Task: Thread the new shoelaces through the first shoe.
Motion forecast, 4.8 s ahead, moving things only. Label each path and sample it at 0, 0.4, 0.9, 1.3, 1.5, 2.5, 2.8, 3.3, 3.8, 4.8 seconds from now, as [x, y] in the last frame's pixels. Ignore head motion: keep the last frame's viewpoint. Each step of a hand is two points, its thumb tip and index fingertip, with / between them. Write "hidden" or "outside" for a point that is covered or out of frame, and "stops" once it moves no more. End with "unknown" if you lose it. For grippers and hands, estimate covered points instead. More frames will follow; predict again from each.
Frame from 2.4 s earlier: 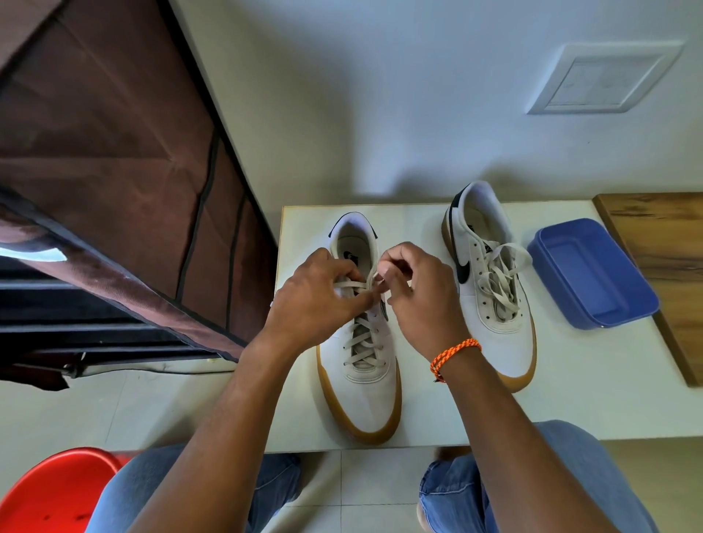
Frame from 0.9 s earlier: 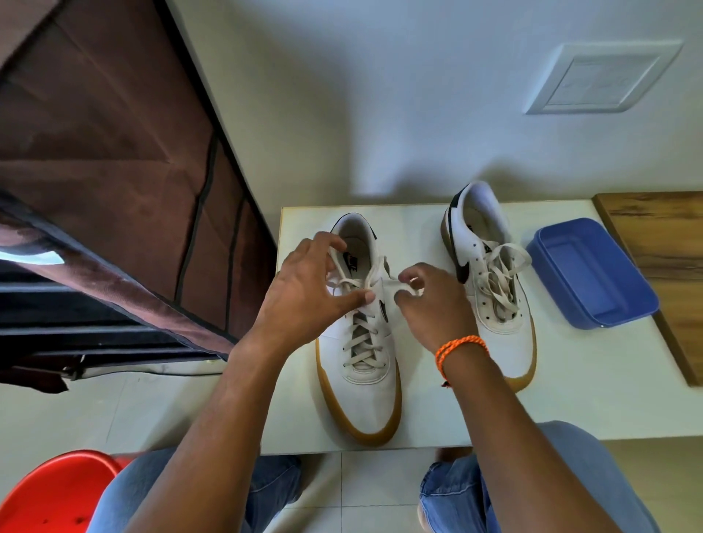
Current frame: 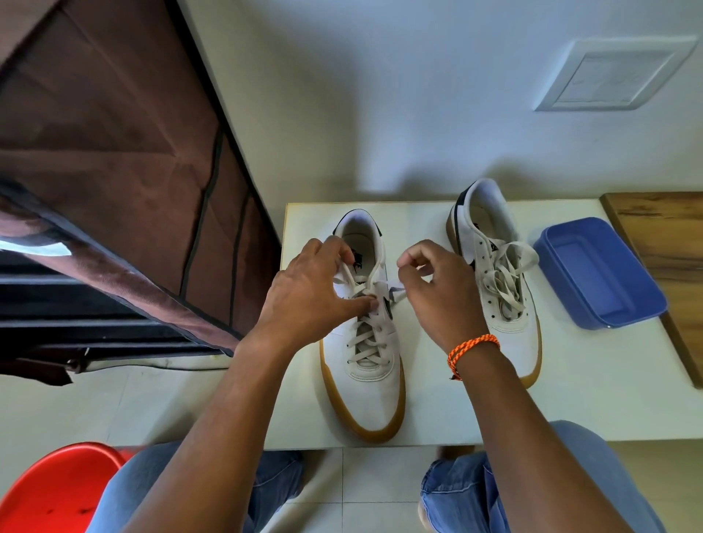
white flat shoelace: [368, 314] [366, 313] [365, 317] [365, 327] [366, 337] hidden hidden hidden hidden [370, 283]
left hand: [382, 302]/[351, 263] [353, 266]/[339, 282] [328, 270]/[329, 296] [337, 280]/[339, 302] [322, 293]/[336, 312] [382, 138]/[419, 137] [342, 28]/[405, 61] [362, 13]/outside outside/[375, 3] [368, 257]/[386, 269]
right hand: [405, 267]/[400, 274] [380, 272]/[388, 300] [386, 271]/[389, 296] [386, 284]/[387, 305] [395, 296]/[396, 321] [460, 124]/[430, 161] [458, 47]/[411, 78] [397, 40]/[448, 11] [371, 1]/outside [421, 162]/[444, 153]

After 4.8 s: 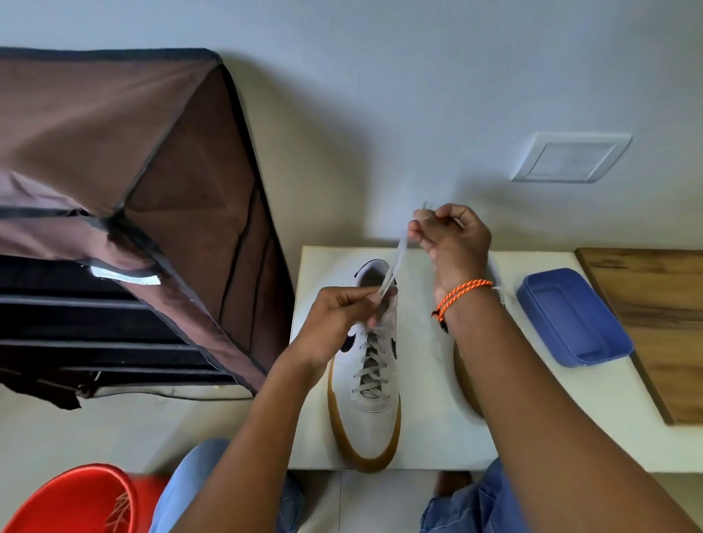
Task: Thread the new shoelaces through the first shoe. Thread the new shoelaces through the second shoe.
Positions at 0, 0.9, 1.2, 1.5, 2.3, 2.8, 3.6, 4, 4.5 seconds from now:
white sneaker with gum sole: [366, 369] [368, 368] [365, 368] [365, 365] [340, 333] stops
white sneaker with gum sole: [470, 357] [470, 357] [470, 357] [470, 357] [470, 357] [485, 325] [457, 327] [463, 327] [463, 327]
white flat shoelace: [379, 315] [370, 347] [370, 344] [364, 316] stops
white flat shoelace: [491, 315] [491, 315] [491, 315] [491, 315] [491, 315] [491, 315] [457, 321] [491, 295] [484, 315]
left hand: [374, 296]/[389, 306] [379, 275]/[379, 271] [371, 252]/[380, 260] [340, 292]/[350, 284] [422, 298]/[438, 296] [467, 325]/[461, 279] [450, 330]/[451, 291] [443, 291]/[449, 305] [428, 285]/[432, 289]
right hand: [418, 222]/[436, 217] [396, 306]/[385, 297] [393, 321]/[397, 301] [372, 349]/[388, 301] [470, 285]/[461, 279] [494, 329]/[501, 303] [455, 318]/[459, 303] [519, 279]/[509, 286] [512, 328]/[526, 314]

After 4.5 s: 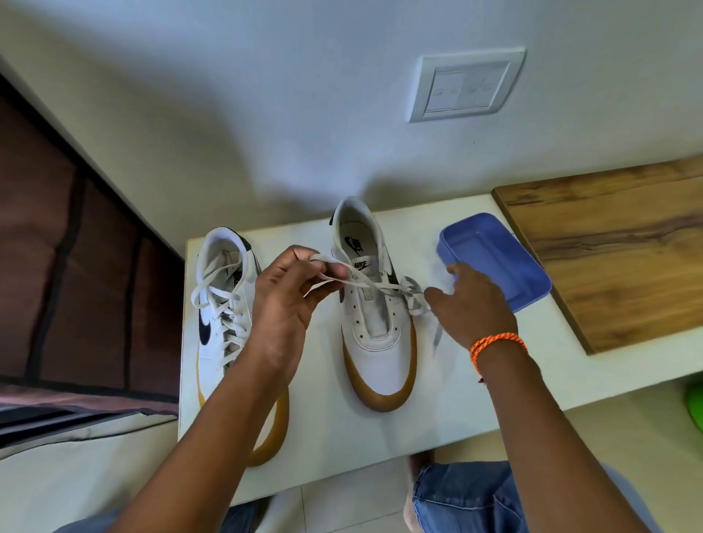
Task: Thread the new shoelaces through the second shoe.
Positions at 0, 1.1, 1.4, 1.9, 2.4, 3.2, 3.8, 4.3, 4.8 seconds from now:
white flat shoelace: [390, 288] [345, 292] [405, 289] [390, 278] [356, 288] [359, 293] [377, 306] [428, 292] [429, 294]
left hand: [316, 266]/[322, 271] [335, 263]/[340, 251] [327, 264]/[339, 250] [339, 270]/[346, 252] [345, 277]/[352, 257] [349, 282]/[344, 268] [353, 306]/[356, 297] [357, 338]/[347, 342] [359, 337]/[345, 341]
right hand: [430, 291]/[445, 271] [365, 277]/[352, 274] [463, 279]/[457, 285] [412, 265]/[391, 257] [372, 273]/[355, 253] [369, 288]/[359, 280] [380, 300]/[380, 298] [377, 322]/[373, 333] [373, 327]/[367, 337]

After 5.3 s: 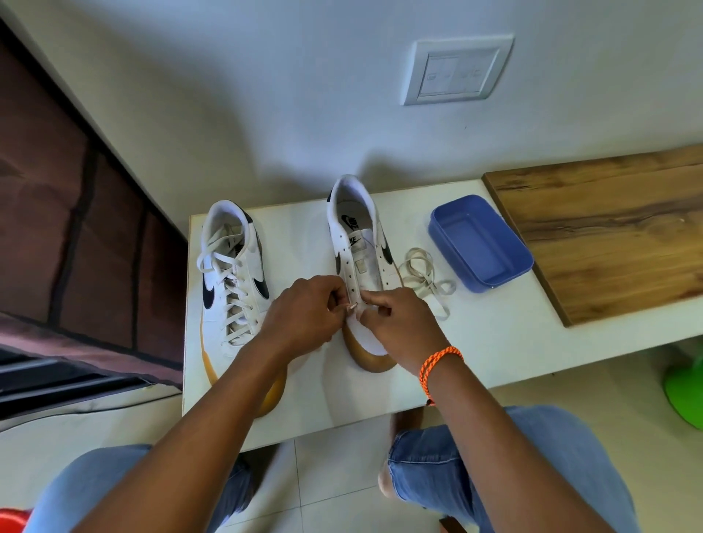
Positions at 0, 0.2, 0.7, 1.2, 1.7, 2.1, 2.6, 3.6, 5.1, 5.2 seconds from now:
white flat shoelace: [422, 277] [421, 278] [397, 289] [386, 293] [365, 291] [363, 301] [359, 306] [330, 310] [346, 280] [343, 278]
left hand: [349, 305]/[344, 309] [364, 304]/[347, 310] [339, 265]/[339, 280] [352, 294]/[341, 308] [340, 256]/[341, 268] [332, 294]/[336, 309] [350, 296]/[347, 304] [323, 268]/[330, 281] [310, 264]/[326, 244] [294, 270]/[308, 251]
right hand: [360, 309]/[360, 296] [370, 334]/[371, 283] [367, 321]/[370, 291] [366, 321]/[370, 291] [366, 320]/[370, 292] [367, 321]/[370, 292] [364, 317]/[369, 289] [368, 309]/[368, 288] [395, 249]/[387, 237] [400, 241]/[391, 228]

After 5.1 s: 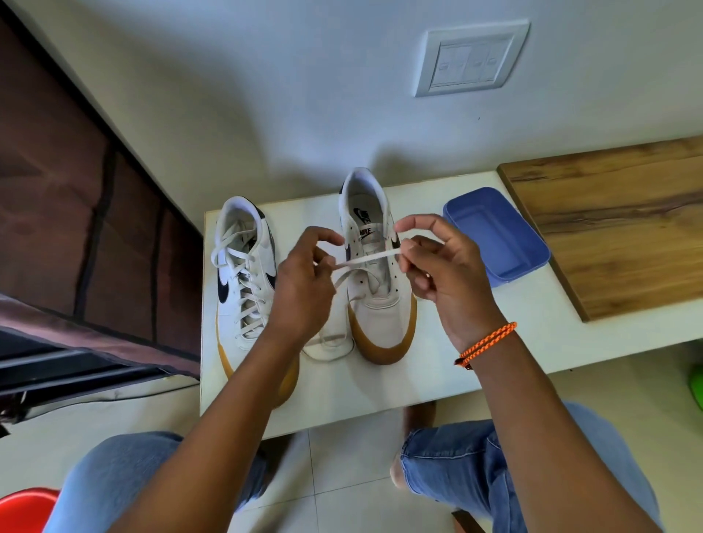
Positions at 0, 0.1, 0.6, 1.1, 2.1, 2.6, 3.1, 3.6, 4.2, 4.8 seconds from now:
white flat shoelace: [357, 275] [354, 273] [368, 277] [364, 276] [377, 278] [371, 275] [383, 289] [388, 285] [306, 306] [311, 312]
left hand: [321, 259]/[337, 239] [305, 265]/[319, 246] [347, 258]/[360, 238] [342, 253]/[352, 237] [370, 261]/[388, 246] [320, 254]/[337, 237] [381, 278]/[382, 284] [387, 273]/[385, 275] [378, 282]/[375, 281] [376, 280]/[374, 280]
right hand: [406, 244]/[398, 232] [411, 235]/[402, 223] [400, 252]/[384, 256] [390, 269]/[382, 289] [392, 270]/[386, 295] [410, 265]/[402, 289] [399, 284]/[397, 295] [400, 278]/[398, 287] [396, 290]/[401, 274] [397, 300]/[404, 276]

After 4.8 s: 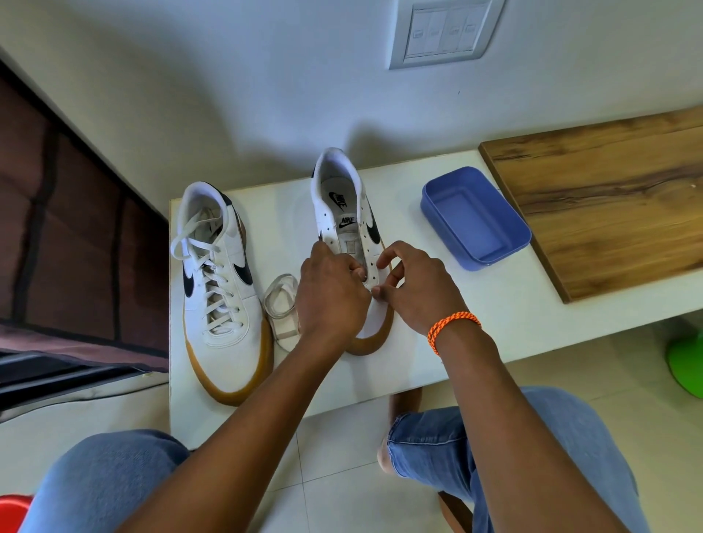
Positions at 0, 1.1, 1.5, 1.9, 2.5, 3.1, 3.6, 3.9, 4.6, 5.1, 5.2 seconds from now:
white flat shoelace: [283, 303] [283, 303] [282, 298] [363, 279] [359, 277] [364, 279] [378, 264] [392, 248] [364, 269] [392, 227] [415, 214]
left hand: [351, 267]/[350, 268] [357, 273]/[344, 265] [361, 283]/[366, 272] [372, 294]/[366, 268] [370, 293]/[365, 265] [370, 290]/[364, 265] [370, 291]/[363, 265] [370, 291]/[365, 265] [370, 292]/[355, 257] [369, 296]/[359, 263] [370, 296]/[359, 264]
right hand: [373, 287]/[381, 262] [374, 290]/[376, 268] [373, 282]/[380, 267] [380, 260]/[377, 259] [384, 246]/[385, 256] [356, 281]/[377, 273] [378, 226]/[377, 245] [428, 192]/[425, 204] [375, 274]/[380, 284] [437, 190]/[434, 195] [476, 176]/[466, 190]

